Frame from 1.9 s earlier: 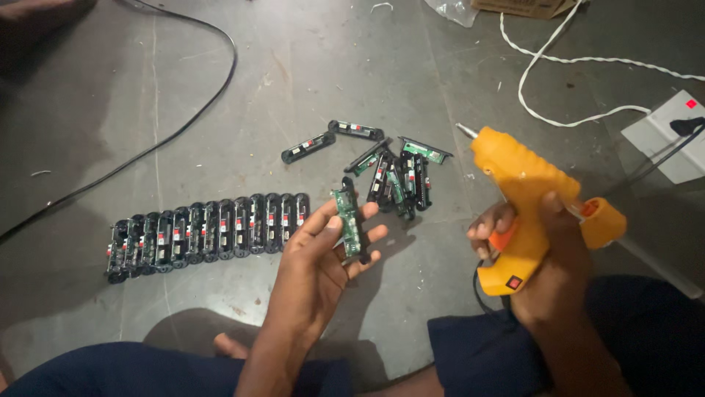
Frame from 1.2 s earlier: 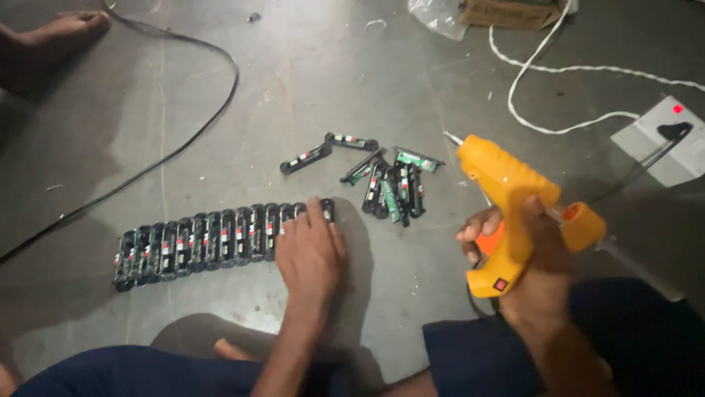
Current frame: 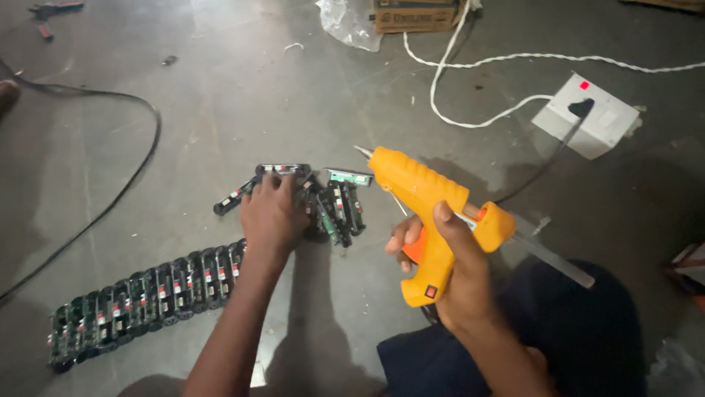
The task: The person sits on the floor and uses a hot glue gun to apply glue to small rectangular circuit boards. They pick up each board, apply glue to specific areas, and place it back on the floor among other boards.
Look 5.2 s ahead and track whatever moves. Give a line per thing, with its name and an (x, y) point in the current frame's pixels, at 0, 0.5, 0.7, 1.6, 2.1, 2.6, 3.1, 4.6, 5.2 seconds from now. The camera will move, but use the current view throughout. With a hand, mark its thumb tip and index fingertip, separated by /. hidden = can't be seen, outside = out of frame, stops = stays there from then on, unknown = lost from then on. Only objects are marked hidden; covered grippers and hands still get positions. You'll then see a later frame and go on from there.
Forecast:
yellow hot glue gun: (435, 204) (426, 205) (405, 218) (371, 261) (365, 264) (362, 264) (361, 265) stops
green circuit board with black faceplate: (302, 187) (252, 191) (262, 237) (259, 234) (260, 233) (263, 232) (264, 232) (250, 230) (243, 228)
left hand: (301, 207)/(292, 181) (254, 195)/(261, 192) (254, 244)/(256, 219) (263, 245)/(257, 219) (265, 243)/(262, 220) (270, 243)/(263, 220) (271, 243)/(262, 221) (254, 239)/(247, 219) (245, 236)/(238, 215)
right hand: (445, 206)/(414, 232) (434, 206)/(406, 229) (408, 223)/(388, 237) (362, 282)/(362, 290) (356, 301)/(351, 283) (348, 289)/(353, 275) (347, 289)/(350, 272) (342, 292)/(351, 282) (342, 293)/(350, 282)

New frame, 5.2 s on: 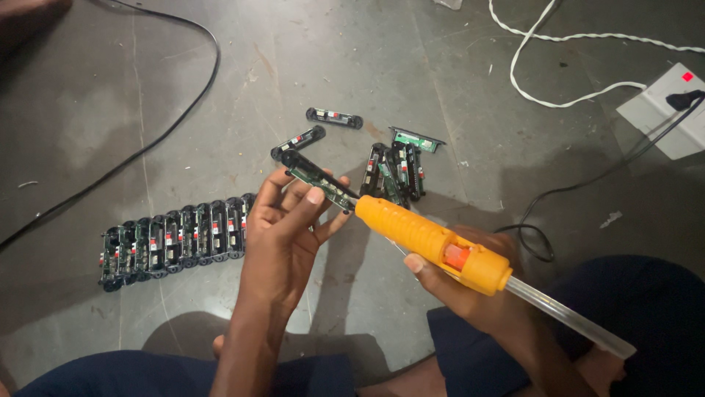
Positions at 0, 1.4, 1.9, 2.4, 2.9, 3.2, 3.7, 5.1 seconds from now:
yellow hot glue gun: (430, 240) (430, 242) (429, 243) (473, 236) (503, 221) (453, 237) (442, 231) (441, 238)
green circuit board with black faceplate: (317, 182) (326, 186) (317, 184) (301, 181) (298, 180) (298, 182) (317, 184) (318, 184)
left hand: (314, 191)/(306, 167) (325, 199)/(319, 171) (313, 193)/(304, 168) (293, 191)/(284, 167) (293, 191)/(281, 170) (298, 192)/(284, 171) (315, 195)/(304, 173) (315, 195)/(305, 171)
right hand: (412, 265)/(420, 254) (413, 267)/(422, 255) (412, 267)/(422, 257) (470, 282)/(457, 286) (504, 244)/(477, 250) (441, 267)/(441, 260) (429, 270)/(425, 251) (428, 270)/(435, 247)

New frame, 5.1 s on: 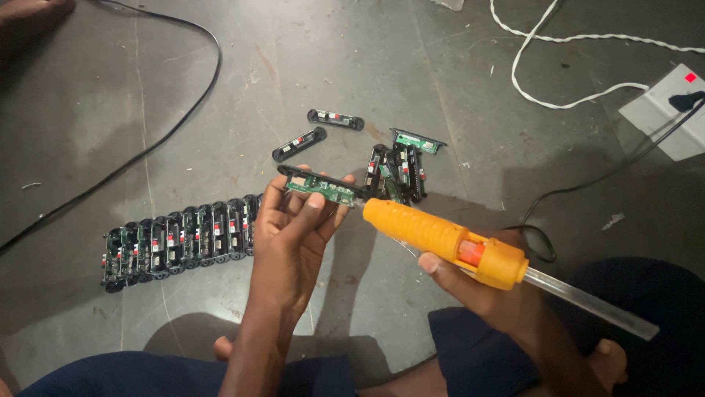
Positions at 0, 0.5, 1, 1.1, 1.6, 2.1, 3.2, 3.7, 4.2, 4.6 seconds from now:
yellow hot glue gun: (443, 240) (432, 245) (592, 185) (588, 181) (487, 214) (444, 241) (440, 246) (444, 241) (449, 246) (468, 233)
green circuit board with black faceplate: (322, 186) (316, 185) (312, 183) (319, 187) (340, 196) (352, 199) (359, 200) (358, 201) (358, 197) (348, 197)
left hand: (319, 197)/(308, 173) (313, 195)/(303, 173) (308, 191)/(297, 168) (316, 197)/(304, 167) (343, 211)/(314, 168) (364, 216)/(338, 182) (361, 219)/(346, 186) (364, 223)/(349, 187) (355, 224)/(336, 189) (352, 210)/(327, 186)
right hand: (430, 273)/(437, 250) (420, 278)/(422, 259) (652, 197)/(573, 232) (640, 184)/(561, 219) (481, 226)/(454, 233) (431, 267)/(431, 246) (426, 271)/(430, 259) (429, 266)/(431, 248) (430, 267)/(438, 255) (450, 259)/(451, 252)

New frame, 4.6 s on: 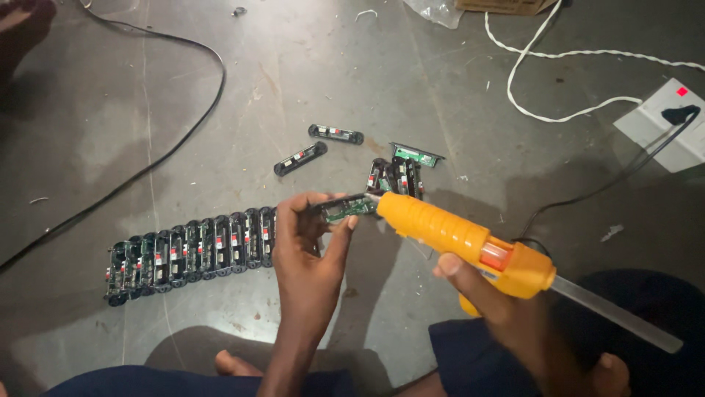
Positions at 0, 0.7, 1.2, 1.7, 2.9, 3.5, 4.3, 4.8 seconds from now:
yellow hot glue gun: (465, 243) (440, 255) (439, 257) (441, 256) (439, 259) (439, 257) (448, 247) (478, 227)
green circuit board with black faceplate: (347, 207) (358, 204) (361, 204) (360, 204) (361, 203) (365, 206) (355, 204) (344, 203)
left hand: (350, 220)/(327, 197) (355, 223)/(341, 198) (351, 229)/(341, 197) (355, 224)/(342, 196) (356, 225)/(343, 196) (360, 227)/(346, 198) (354, 223)/(337, 196) (342, 223)/(322, 197)
right hand: (447, 268)/(449, 261) (425, 279)/(426, 261) (426, 284)/(426, 268) (426, 281)/(427, 265) (424, 283)/(427, 270) (421, 278)/(431, 269) (431, 268)/(441, 259) (455, 250)/(482, 252)

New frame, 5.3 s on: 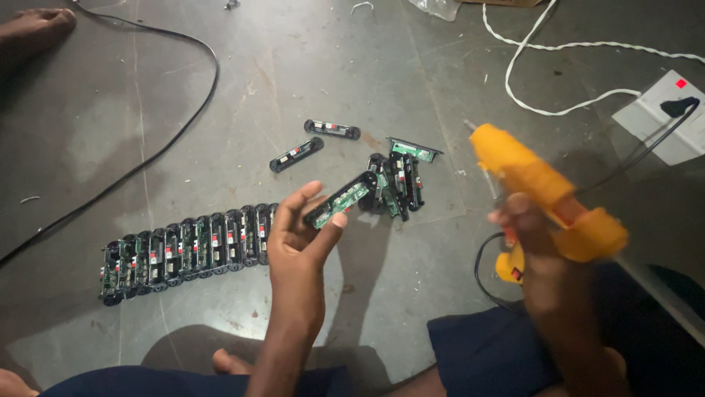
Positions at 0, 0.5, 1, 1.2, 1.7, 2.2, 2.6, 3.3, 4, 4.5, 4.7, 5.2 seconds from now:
yellow hot glue gun: (540, 193) (513, 200) (510, 200) (496, 211) (442, 249) (443, 248) (443, 247) (441, 247) (444, 246) (444, 252) (445, 256) (446, 259)
green circuit board with black faceplate: (342, 201) (355, 207) (353, 211) (347, 211) (350, 209) (357, 211) (359, 211) (357, 207) (356, 207) (352, 205) (348, 206) (345, 202)
left hand: (339, 222)/(317, 191) (350, 225)/(342, 204) (359, 230)/(343, 189) (357, 228)/(326, 184) (366, 232)/(327, 177) (374, 238)/(341, 177) (375, 238)/(345, 177) (371, 237)/(341, 176) (370, 233)/(336, 168) (367, 232)/(334, 166) (363, 232)/(332, 165) (360, 225)/(326, 164)
right hand: (519, 194)/(513, 198) (488, 210)/(486, 219) (486, 214)/(489, 216) (481, 228)/(469, 225) (427, 275)/(431, 264) (427, 271)/(434, 260) (426, 271)/(434, 256) (426, 270)/(435, 262) (428, 270)/(434, 261) (428, 276)/(433, 260) (427, 281)/(438, 264) (429, 282)/(443, 267)

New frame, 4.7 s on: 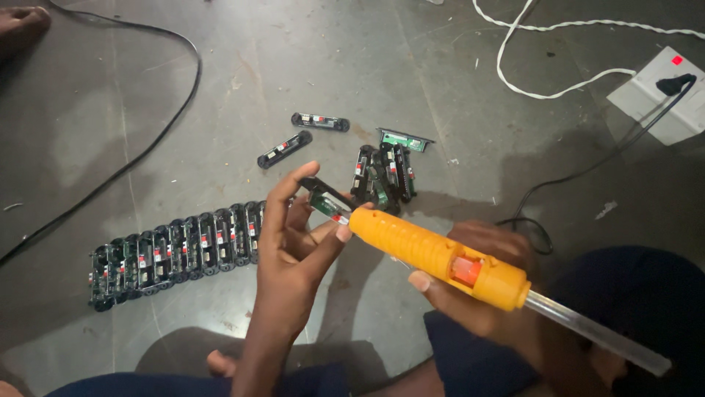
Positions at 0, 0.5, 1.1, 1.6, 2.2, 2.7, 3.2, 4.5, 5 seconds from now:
yellow hot glue gun: (436, 254) (437, 256) (435, 254) (458, 239) (500, 219) (455, 243) (453, 243) (444, 245) (446, 246)
green circuit board with black faceplate: (333, 204) (329, 201) (325, 201) (308, 199) (297, 202) (317, 212) (325, 212) stops
left hand: (349, 231)/(313, 162) (345, 224)/(307, 161) (344, 223)/(306, 164) (324, 216)/(276, 163) (306, 220)/(260, 192) (331, 225)/(290, 207) (340, 226)/(298, 203) (336, 222)/(299, 196) (332, 221)/(301, 196)
right hand: (418, 280)/(429, 262) (420, 281)/(434, 265) (417, 280)/(434, 266) (447, 253)/(452, 228) (489, 247)/(479, 237) (437, 268)/(446, 260) (431, 267)/(444, 262) (425, 270)/(436, 261) (427, 270)/(435, 261)

